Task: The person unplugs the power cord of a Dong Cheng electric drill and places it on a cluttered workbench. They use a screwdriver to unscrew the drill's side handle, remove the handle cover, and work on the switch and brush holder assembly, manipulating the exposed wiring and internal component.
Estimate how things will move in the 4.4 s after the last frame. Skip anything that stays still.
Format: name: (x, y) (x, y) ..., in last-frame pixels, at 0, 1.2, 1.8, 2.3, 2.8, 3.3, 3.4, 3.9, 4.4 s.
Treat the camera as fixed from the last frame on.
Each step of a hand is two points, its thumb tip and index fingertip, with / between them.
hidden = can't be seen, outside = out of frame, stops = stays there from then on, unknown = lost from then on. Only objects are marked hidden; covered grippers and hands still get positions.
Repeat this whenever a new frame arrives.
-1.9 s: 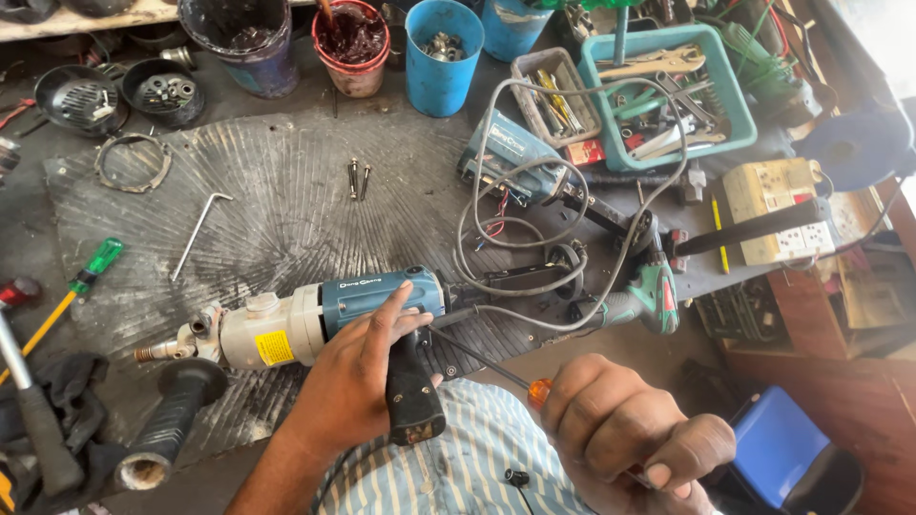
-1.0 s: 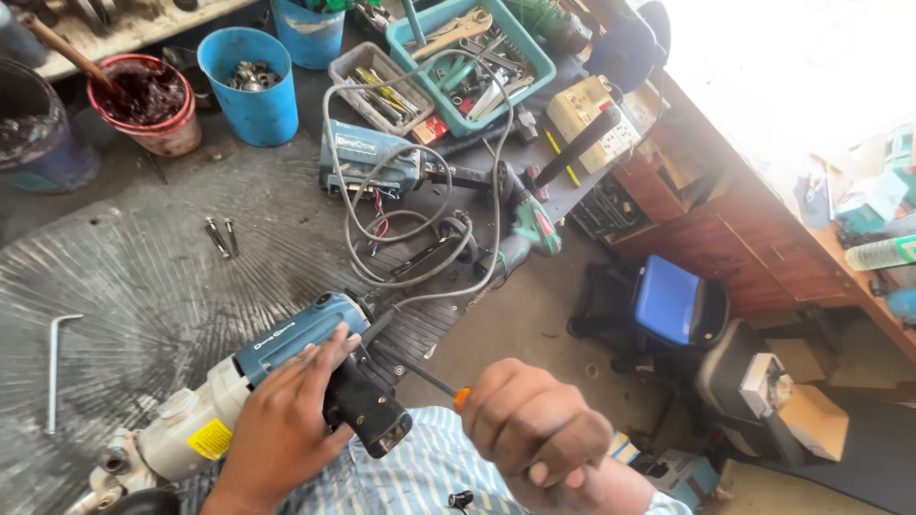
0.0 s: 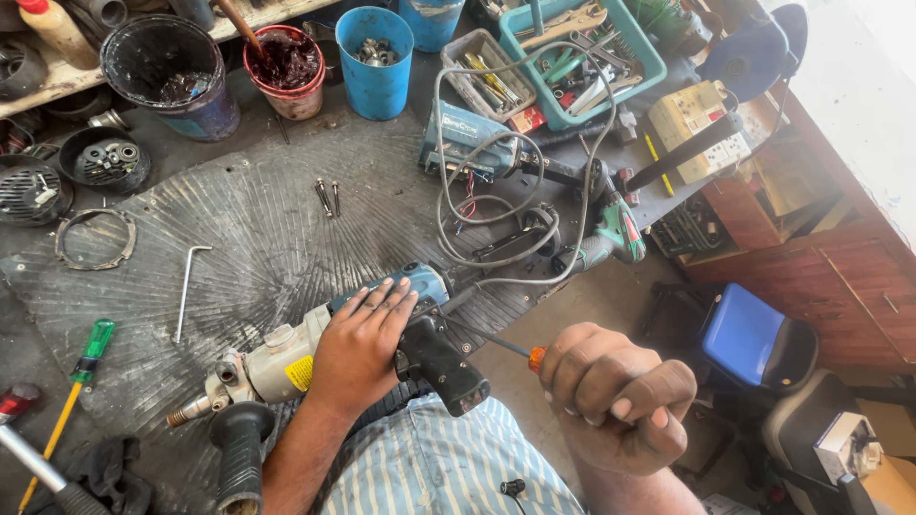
blue and grey Dong Cheng core drill: (326, 336) (334, 337) (338, 329) (353, 314) (353, 314) (342, 304) (340, 306) (335, 302) (332, 302)
orange-handled screwdriver: (535, 358) (530, 376) (515, 332) (502, 354) (494, 369) (488, 380) (486, 383) (478, 373) (476, 375)
left hand: (424, 344)/(410, 290) (428, 347)/(432, 294) (427, 345)/(431, 290) (450, 399)/(475, 346) (467, 366)/(464, 348) (480, 352)/(464, 361) (494, 350)/(465, 356) (479, 346)/(466, 350) (461, 354)/(457, 338)
right hand: (662, 405)/(624, 403) (635, 461)/(607, 428) (602, 408)/(564, 421) (524, 417)/(529, 412) (517, 397)/(510, 402) (460, 350)/(453, 326) (448, 341)/(447, 327) (442, 338)/(435, 321) (428, 326)/(424, 319)

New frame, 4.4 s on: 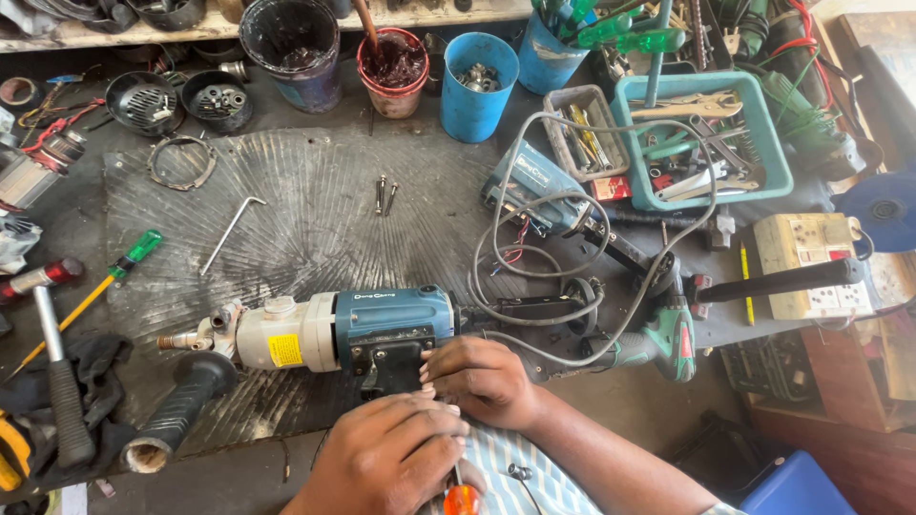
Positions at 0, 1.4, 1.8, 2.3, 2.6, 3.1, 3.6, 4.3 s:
blue and grey Dong Cheng core drill: (336, 330) (338, 320) (339, 318) (339, 318) (339, 318) (339, 318) (339, 318) (350, 315)
orange-handled screwdriver: (461, 494) (274, 470) (280, 486) (321, 471) (317, 473) (331, 480) hidden hidden
left hand: (454, 456)/(457, 434) (326, 443)/(313, 409) (329, 450)/(310, 426) (359, 441)/(345, 423) (359, 444)/(343, 423) (369, 454)/(362, 437) (390, 387)/(401, 360) (381, 347)/(390, 325)
right hand: (435, 398)/(432, 388) (446, 346)/(426, 338) (447, 279)/(447, 265) (434, 242)/(438, 227) (445, 262)/(447, 247) (509, 234)/(495, 222) outside/(376, 513) outside

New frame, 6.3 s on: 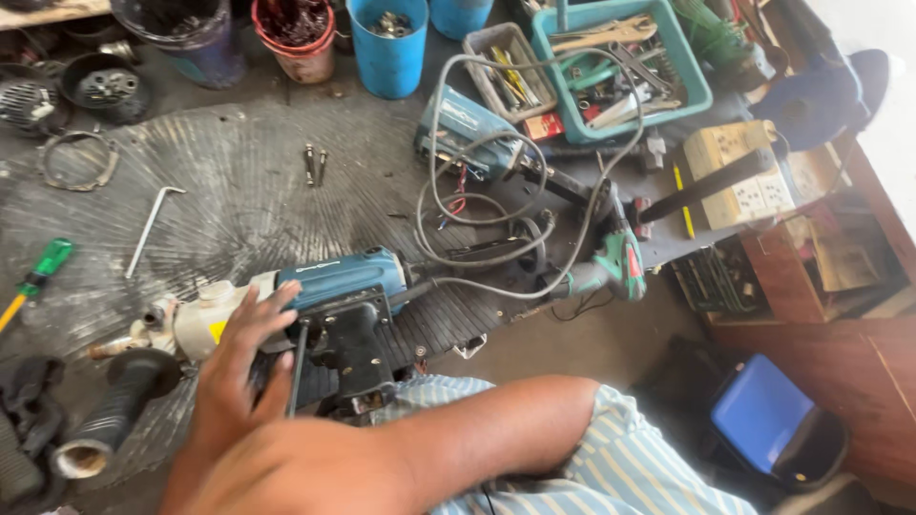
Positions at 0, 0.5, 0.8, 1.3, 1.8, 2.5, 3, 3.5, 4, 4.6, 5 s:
orange-handled screwdriver: hidden (334, 482) (339, 501) (313, 433) (336, 430) (340, 453) (415, 428) (520, 277) (492, 284) (543, 314) (433, 354)
left hand: (287, 355)/(282, 326) (351, 500)/(360, 478) (358, 493)/(348, 476) (357, 504)/(319, 495) (332, 376)/(322, 350) (313, 339)/(305, 304) (323, 328)/(318, 310) (320, 337)/(312, 321) (307, 293)/(299, 276) (305, 362)/(304, 336) (134, 387)/(230, 393)
right hand: outside (311, 501)/(310, 462) outside/(281, 485) (311, 431)/(300, 413) (339, 412)/(305, 410) (321, 436)/(313, 424) (393, 450)/(387, 437) (509, 308)/(500, 291) (477, 301)/(476, 289) (499, 324)/(510, 323) (407, 367)/(410, 326)

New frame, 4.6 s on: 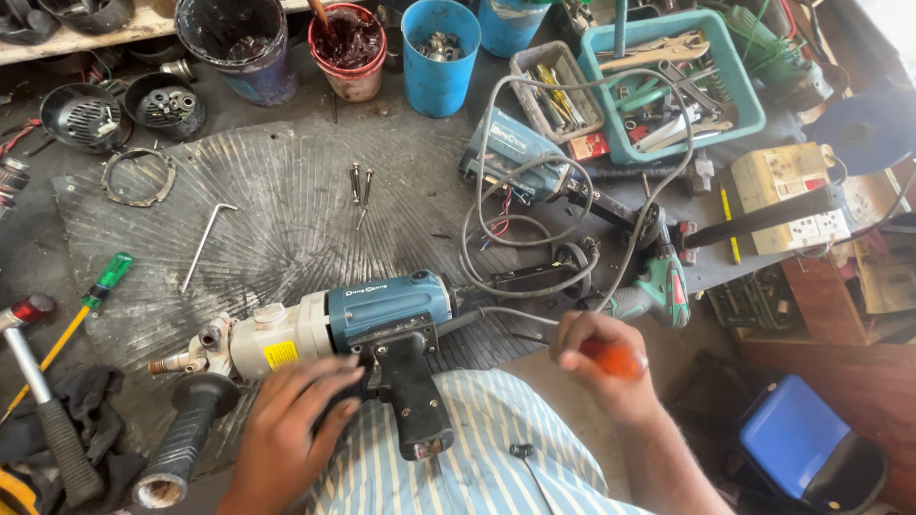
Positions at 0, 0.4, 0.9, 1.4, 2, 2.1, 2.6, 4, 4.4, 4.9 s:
blue and grey Dong Cheng core drill: (329, 325) (332, 325) (356, 334) (335, 254) (327, 259) (327, 259) (334, 259) (300, 304) (312, 277) (295, 271)
orange-handled screwdriver: (601, 353) (485, 391) (515, 455) (469, 358) outside outside outside hidden (386, 467) (327, 461)
left hand: (352, 393)/(350, 365) (181, 407)/(270, 412) (289, 447)/(294, 422) (285, 337)/(270, 341) (418, 418)/(403, 402) (426, 399)/(410, 394) (439, 386)/(410, 383) outside (425, 494)/(371, 463) (363, 427)/(369, 416)
right hand: (555, 363)/(564, 359) (458, 406)/(459, 358) (476, 466)/(480, 436) (443, 368)/(455, 349) outside outside outside (421, 457)/(416, 438) (385, 432)/(385, 419) (372, 417)/(363, 401)

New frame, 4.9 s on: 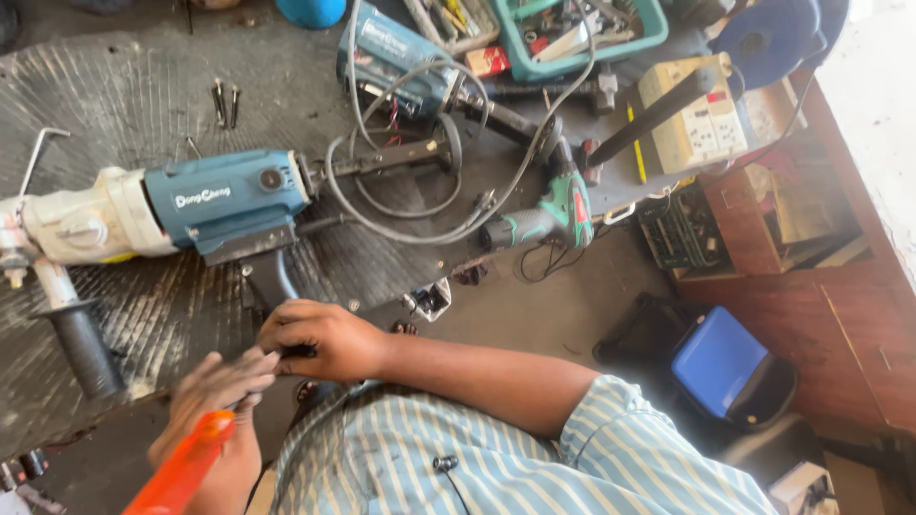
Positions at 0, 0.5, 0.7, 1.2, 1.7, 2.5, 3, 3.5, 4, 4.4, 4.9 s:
blue and grey Dong Cheng core drill: (155, 210) (162, 207) (211, 207) (155, 202) (162, 196) (166, 195) stops
orange-handled screwdriver: (215, 425) (213, 407) (185, 418) (218, 417) (218, 403) (165, 417) (187, 398) (275, 365) (292, 384) (302, 396) (294, 357)
left hand: (261, 385)/(265, 372) (264, 377)/(254, 339) (237, 376)/(264, 341) (268, 372)/(259, 351) (262, 358)/(237, 353) (234, 351)/(214, 354) (256, 339)/(236, 342) (288, 350)/(295, 318) (261, 410)/(237, 353) (324, 390)/(288, 368) (306, 357)/(290, 327)
right hand: (280, 376)/(265, 359) (279, 365)/(257, 347) (276, 371)/(244, 353) (288, 360)/(264, 342) (286, 342)/(278, 323) (286, 330)/(280, 316) (326, 303)/(318, 280) (319, 319)/(308, 292) (251, 406)/(267, 369) (295, 396)/(272, 359) (311, 333)/(301, 314)

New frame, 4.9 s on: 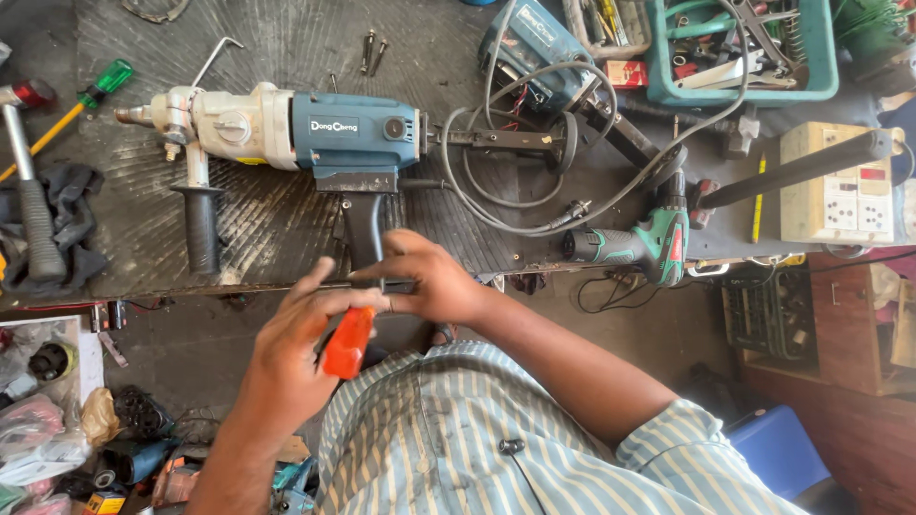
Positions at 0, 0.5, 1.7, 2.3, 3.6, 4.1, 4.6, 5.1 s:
blue and grey Dong Cheng core drill: (295, 130) (297, 131) (306, 135) (318, 137) (336, 163) (332, 158) (328, 154) (334, 149)
orange-handled screwdriver: (355, 323) (339, 320) (341, 283) (108, 168) (179, 165) stops
left hand: (366, 327)/(363, 293) (388, 291)/(369, 274) (378, 262)/(361, 247) (90, 218)/(70, 214) (323, 207)/(341, 115) (326, 207)/(345, 117) (385, 268)/(401, 279) (391, 218)/(398, 223)
right hand: (375, 303)/(372, 281) (381, 289)/(368, 265) (389, 293)/(387, 274) (391, 103)/(410, 83) (359, 226)/(446, 213) (378, 320)/(430, 306) (383, 321)/(432, 337) (376, 311)/(430, 342)

